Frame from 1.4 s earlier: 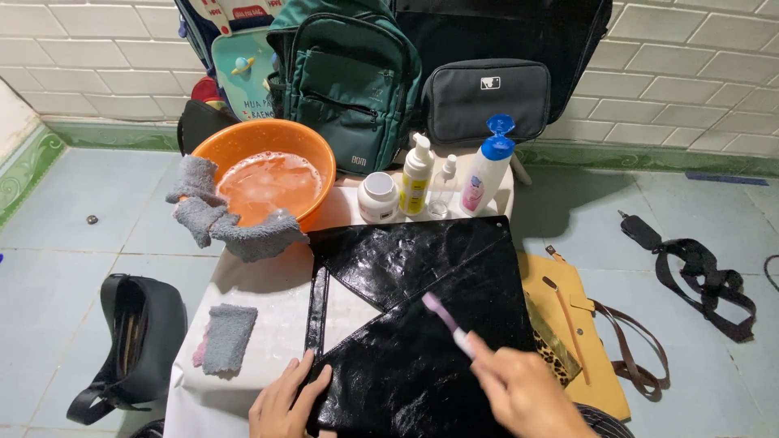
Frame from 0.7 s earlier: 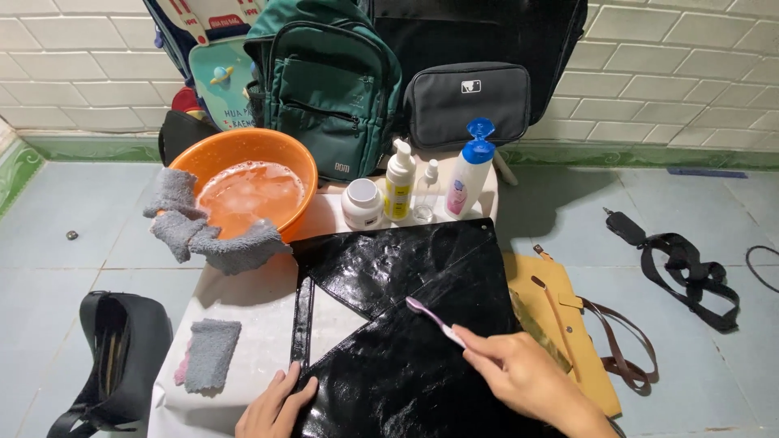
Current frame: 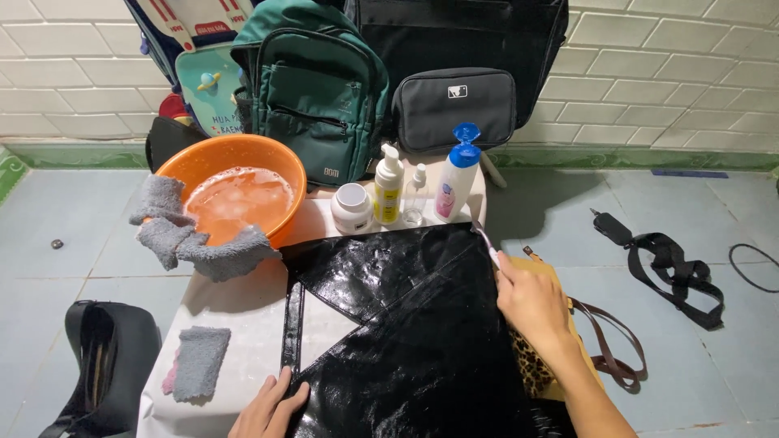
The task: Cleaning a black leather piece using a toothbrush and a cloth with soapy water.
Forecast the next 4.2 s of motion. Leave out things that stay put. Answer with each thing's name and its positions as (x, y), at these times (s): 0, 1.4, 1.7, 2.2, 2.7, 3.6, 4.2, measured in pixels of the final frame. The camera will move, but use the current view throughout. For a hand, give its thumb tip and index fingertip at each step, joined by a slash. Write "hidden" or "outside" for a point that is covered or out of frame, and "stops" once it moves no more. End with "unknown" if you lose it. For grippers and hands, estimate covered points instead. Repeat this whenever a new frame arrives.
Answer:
purple and white toothbrush: (492, 251) (514, 331) (488, 261) (479, 201) (492, 181) (516, 306) (497, 292)
right hand: (497, 284)/(491, 267) (550, 359)/(517, 334) (518, 286)/(501, 262) (503, 220)/(492, 203) (518, 211)/(510, 189) (546, 341)/(540, 350) (520, 339)/(496, 308)

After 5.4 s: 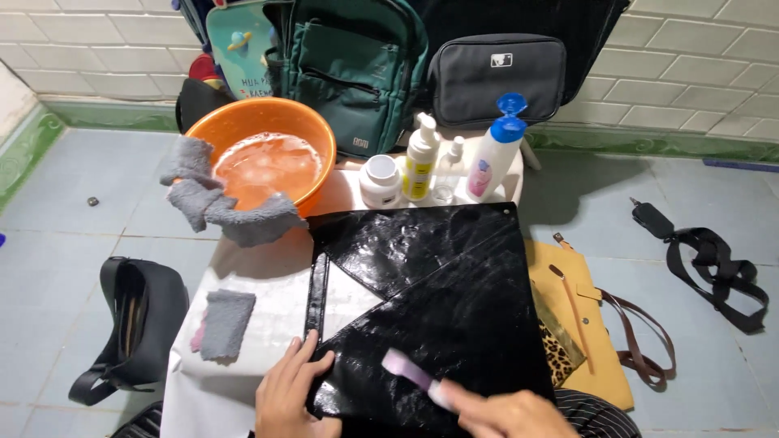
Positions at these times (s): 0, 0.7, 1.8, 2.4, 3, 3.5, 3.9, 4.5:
purple and white toothbrush: (428, 383) (457, 317) (479, 348) (503, 353) (522, 344) (380, 204) (323, 186) (356, 170)
left hand: (331, 411)/(331, 364) (330, 409)/(333, 365) (328, 380)/(333, 367) (328, 416)/(335, 367) (324, 420)/(332, 377) (342, 412)/(354, 365) (361, 361)/(352, 374) (346, 365)/(343, 366)
right hand: (478, 410)/(458, 372) (480, 360)/(464, 329) (514, 388)/(497, 349) (547, 414)/(531, 370) (549, 421)/(532, 376) (401, 245)/(399, 230) (316, 189)/(323, 188) (335, 199)/(339, 191)

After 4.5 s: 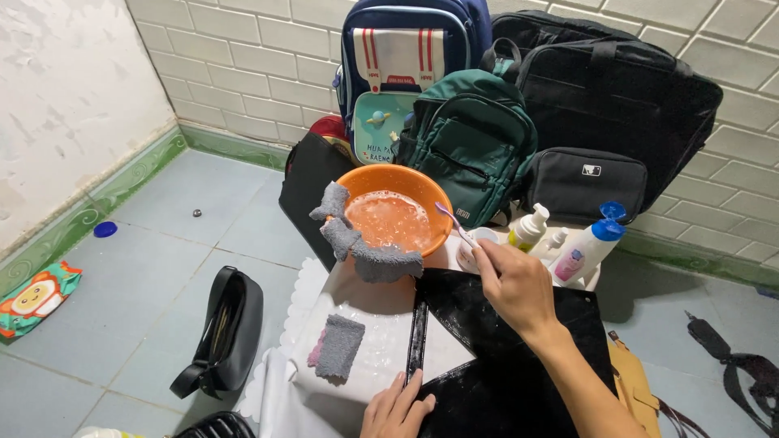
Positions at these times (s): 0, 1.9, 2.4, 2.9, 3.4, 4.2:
purple and white toothbrush: (461, 231) (379, 333) stops
small pink and grey cloth: (331, 201) (331, 201) (371, 175) (381, 205) (396, 200) (388, 215)
left hand: (433, 409)/(427, 409) (324, 204)/(311, 232) (373, 186)/(366, 175) (373, 230)/(373, 220) (387, 197)/(397, 193) (389, 222)/(379, 212)

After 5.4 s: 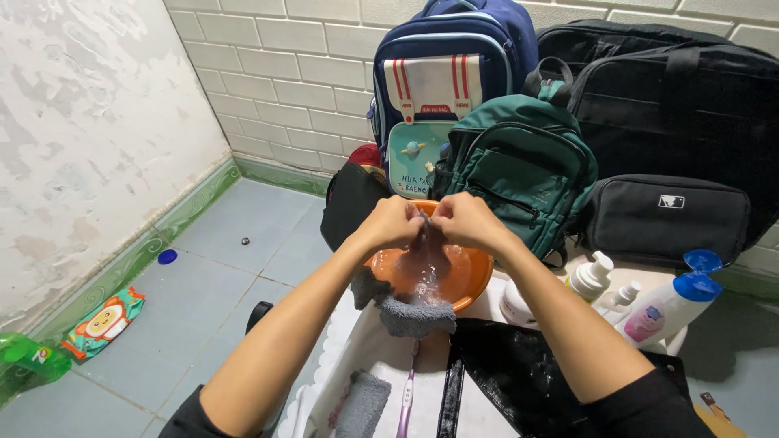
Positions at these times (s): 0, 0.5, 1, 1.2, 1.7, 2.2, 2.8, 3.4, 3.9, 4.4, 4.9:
small pink and grey cloth: (425, 246) (428, 227) (421, 237) (423, 251) (430, 251) (439, 238) (442, 244) (435, 251) (434, 242) (432, 254) (424, 235)
left hand: (418, 221)/(418, 231) (433, 218)/(426, 201) (410, 201)/(416, 199) (413, 218)/(394, 219) (427, 251)/(429, 231) (441, 226)/(441, 229) (425, 244)/(431, 229) (430, 241)/(431, 249) (422, 234)/(423, 249) (424, 251)/(422, 248) (423, 230)/(421, 247)
right hand: (437, 223)/(436, 224) (448, 191)/(440, 175) (431, 263)/(441, 215) (432, 251)/(439, 210) (432, 262)/(427, 226) (442, 227)/(445, 225) (462, 252)/(448, 237) (432, 267)/(432, 254) (439, 251)/(442, 241) (442, 263)/(429, 252) (442, 235)/(432, 225)

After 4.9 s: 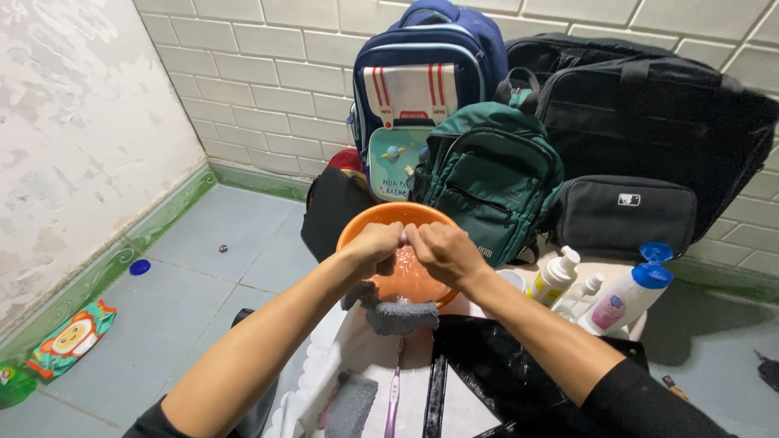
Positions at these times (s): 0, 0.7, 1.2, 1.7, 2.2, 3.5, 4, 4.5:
small pink and grey cloth: (404, 236) (411, 243) (394, 232) (397, 200) (393, 188) outside outside outside
left hand: (403, 232)/(402, 248) (401, 240)/(411, 232) (392, 223)/(395, 245) (385, 195)/(386, 217) (366, 174)/(382, 208) outside outside outside
right hand: (421, 236)/(412, 227) (415, 241)/(411, 253) (410, 237)/(404, 230) (469, 171)/(458, 172) (552, 159)/(538, 148) outside outside outside

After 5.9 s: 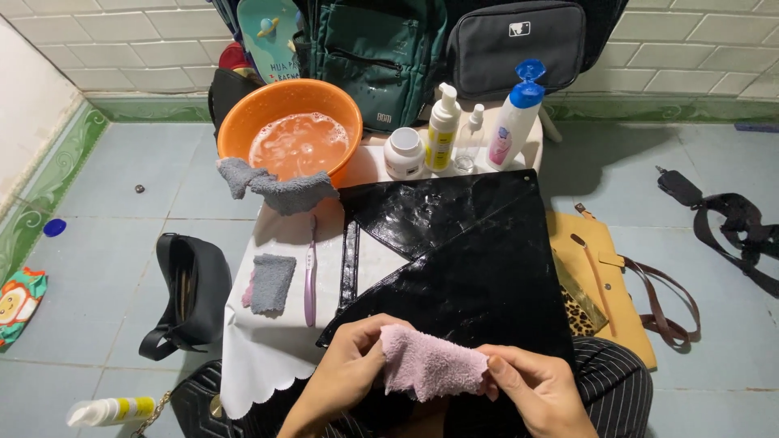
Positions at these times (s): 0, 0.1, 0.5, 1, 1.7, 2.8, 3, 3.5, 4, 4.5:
small pink and grey cloth: (432, 364) (433, 366) (427, 376) (433, 335) (375, 191) (421, 224) (433, 231) (503, 173) (424, 189) (504, 177)
left hand: (401, 336)/(414, 343) (403, 338)/(423, 342) (390, 359)/(421, 356) (410, 328)/(415, 306) (339, 233)/(350, 192) (348, 223)/(345, 223) (346, 223)/(343, 223) (347, 218)/(345, 210) (343, 222)/(347, 191) (353, 227)/(346, 220)
right hand: (492, 366)/(473, 358) (497, 352)/(467, 348) (460, 379)/(454, 381) (441, 343)/(441, 345) (359, 234)/(355, 202) (413, 254)/(409, 221) (443, 257)/(436, 229) (509, 196)/(496, 173) (390, 216)/(392, 191) (486, 198)/(470, 174)

